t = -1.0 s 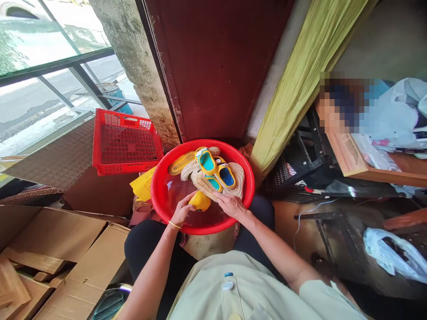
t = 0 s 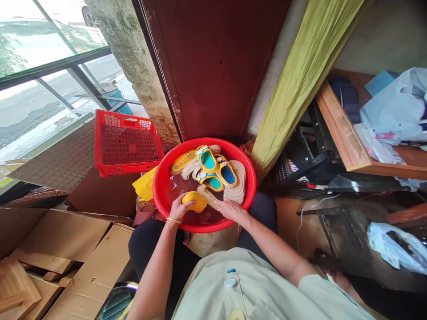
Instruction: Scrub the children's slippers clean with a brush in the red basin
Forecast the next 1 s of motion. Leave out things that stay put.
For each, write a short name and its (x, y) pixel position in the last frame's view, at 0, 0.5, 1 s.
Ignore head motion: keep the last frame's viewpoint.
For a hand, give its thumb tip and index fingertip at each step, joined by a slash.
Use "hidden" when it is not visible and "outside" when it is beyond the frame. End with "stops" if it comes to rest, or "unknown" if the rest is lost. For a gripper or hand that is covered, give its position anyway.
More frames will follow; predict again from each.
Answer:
plain yellow slipper: (194, 201) (187, 194) (186, 191)
wooden scrub brush: (209, 196) (215, 188) (214, 175)
left hand: (195, 202)/(192, 195) (179, 201)/(177, 192) (172, 196)/(176, 189)
right hand: (217, 207)/(210, 200) (223, 201)/(217, 190) (214, 191)/(218, 176)

